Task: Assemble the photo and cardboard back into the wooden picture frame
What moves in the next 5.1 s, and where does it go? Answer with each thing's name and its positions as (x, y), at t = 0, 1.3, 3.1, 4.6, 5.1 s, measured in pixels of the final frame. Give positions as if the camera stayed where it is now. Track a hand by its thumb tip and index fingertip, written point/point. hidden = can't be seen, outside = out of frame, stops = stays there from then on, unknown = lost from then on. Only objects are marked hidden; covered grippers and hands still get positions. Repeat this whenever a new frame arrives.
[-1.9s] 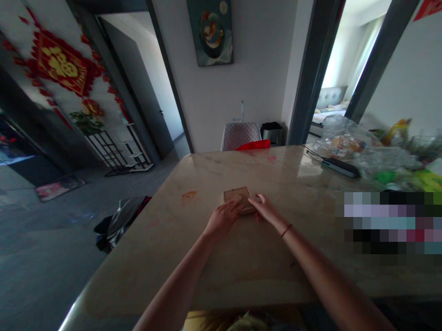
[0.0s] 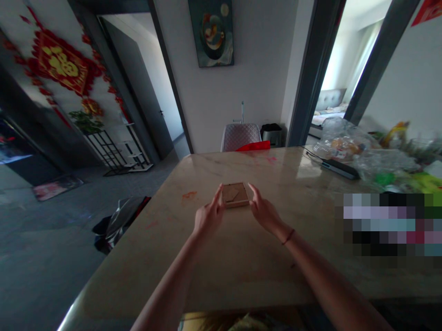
wooden picture frame: (235, 195) (238, 205) (233, 200) (236, 192) (237, 197)
brown cardboard backing: (235, 192) (238, 203) (233, 200) hidden hidden
left hand: (223, 204)/(223, 202) (228, 210)/(227, 212) (218, 197)/(222, 193) (237, 210)/(237, 198) (227, 211)/(230, 200)
right hand: (253, 202)/(247, 195) (250, 207)/(248, 213) (247, 199)/(248, 189) unknown

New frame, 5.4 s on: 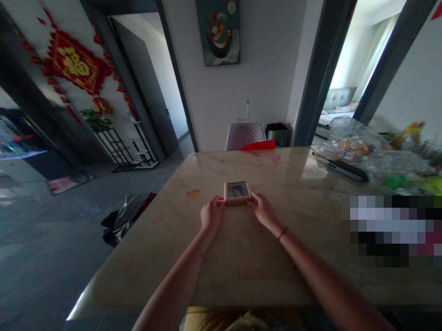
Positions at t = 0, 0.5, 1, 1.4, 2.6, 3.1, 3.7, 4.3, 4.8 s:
wooden picture frame: (238, 192) (238, 192) (239, 192) (237, 197) (240, 200) (239, 201) (236, 206) (237, 204) (237, 201)
small portrait photo: (238, 190) (238, 190) (238, 190) (237, 194) (239, 197) (239, 200) (236, 205) (237, 203) (237, 201)
left hand: (225, 203)/(225, 199) (223, 193)/(219, 213) (225, 201)/(224, 201) (223, 200)/(223, 211) (226, 205)/(227, 208) (227, 205)/(226, 204) (222, 194)/(222, 202) (226, 195)/(227, 197) (226, 197)/(227, 194)
right hand: (247, 198)/(249, 196) (263, 187)/(263, 209) (246, 201)/(252, 196) (245, 205)/(254, 196) (251, 201)/(251, 203) (248, 209)/(248, 205) unknown

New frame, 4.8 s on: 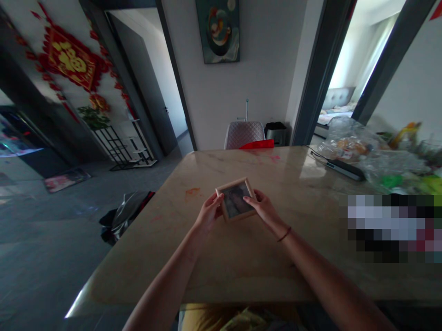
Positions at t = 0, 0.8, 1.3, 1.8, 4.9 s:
wooden picture frame: (236, 200) (238, 197) (232, 196) (246, 206) (241, 204)
brown cardboard backing: hidden (239, 192) (232, 196) (246, 206) (241, 204)
left hand: (225, 196)/(226, 193) (214, 189)/(228, 195) (227, 198)/(226, 192) (237, 211)/(237, 194) (237, 206)/(233, 196)
right hand: (244, 197)/(245, 195) (247, 205)/(241, 194) (238, 213)/(234, 197) (254, 188)/(251, 190) unknown

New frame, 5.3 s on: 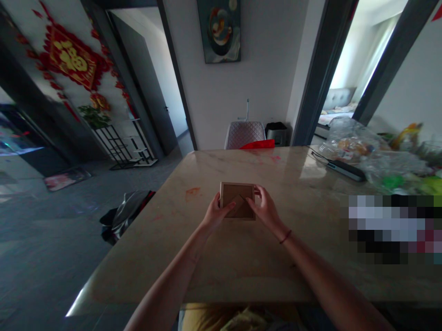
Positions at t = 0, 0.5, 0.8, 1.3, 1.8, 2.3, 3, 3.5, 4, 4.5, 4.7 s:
wooden picture frame: (238, 201) (237, 203) (239, 208) (239, 211) (238, 207) (236, 206) (235, 202) (238, 203) (237, 203) (241, 206) (240, 207)
brown cardboard backing: (238, 201) (237, 202) (239, 206) (239, 203) (268, 192) (268, 192) (271, 197) (274, 197) stops
left hand: (236, 202)/(230, 194) (221, 192)/(229, 192) (225, 193)/(234, 196) (226, 194)/(236, 199) (224, 192)/(233, 197) (222, 192)/(232, 198) (229, 198)/(227, 197) (232, 201)/(228, 195) (232, 202)/(228, 199) (230, 201)/(229, 208) (231, 203)/(230, 204)
right hand: (246, 199)/(250, 187) (234, 217)/(236, 194) (235, 219)/(235, 202) (236, 216)/(242, 202) (267, 184)/(265, 185) (276, 182)/(265, 187) (277, 193)/(280, 186) (281, 194)/(279, 193) (251, 196)/(249, 194) (251, 197)/(249, 201) (252, 199)/(251, 205)

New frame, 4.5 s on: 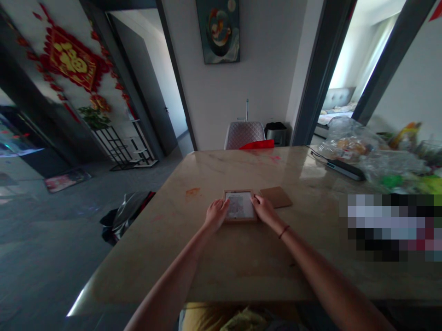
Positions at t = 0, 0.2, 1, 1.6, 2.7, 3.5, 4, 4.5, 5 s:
small portrait photo: (240, 205) (239, 206) (238, 206) (237, 205) (234, 205) (233, 197) (238, 194) (240, 195) (232, 192)
left hand: (230, 201)/(229, 208) (230, 203)/(229, 204) (226, 198)/(229, 204) (225, 198)/(230, 198) (224, 200)/(222, 201) (221, 193)/(218, 193) (220, 200)/(230, 194) (225, 201)/(232, 196) (223, 194)/(221, 201)
right hand: (251, 197)/(249, 201) (251, 199)/(251, 205) (229, 215)/(229, 214) (229, 212)/(229, 213) (226, 217)/(226, 208) (243, 198)/(244, 201) (249, 194)/(247, 197) stops

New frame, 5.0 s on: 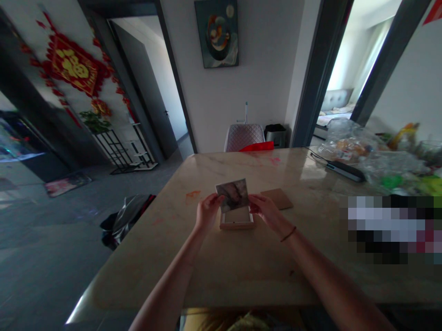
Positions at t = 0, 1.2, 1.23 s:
small portrait photo: (233, 195) (239, 202) (238, 200)
left hand: (224, 197)/(222, 204) (232, 204)/(228, 198) (231, 204)/(227, 198)

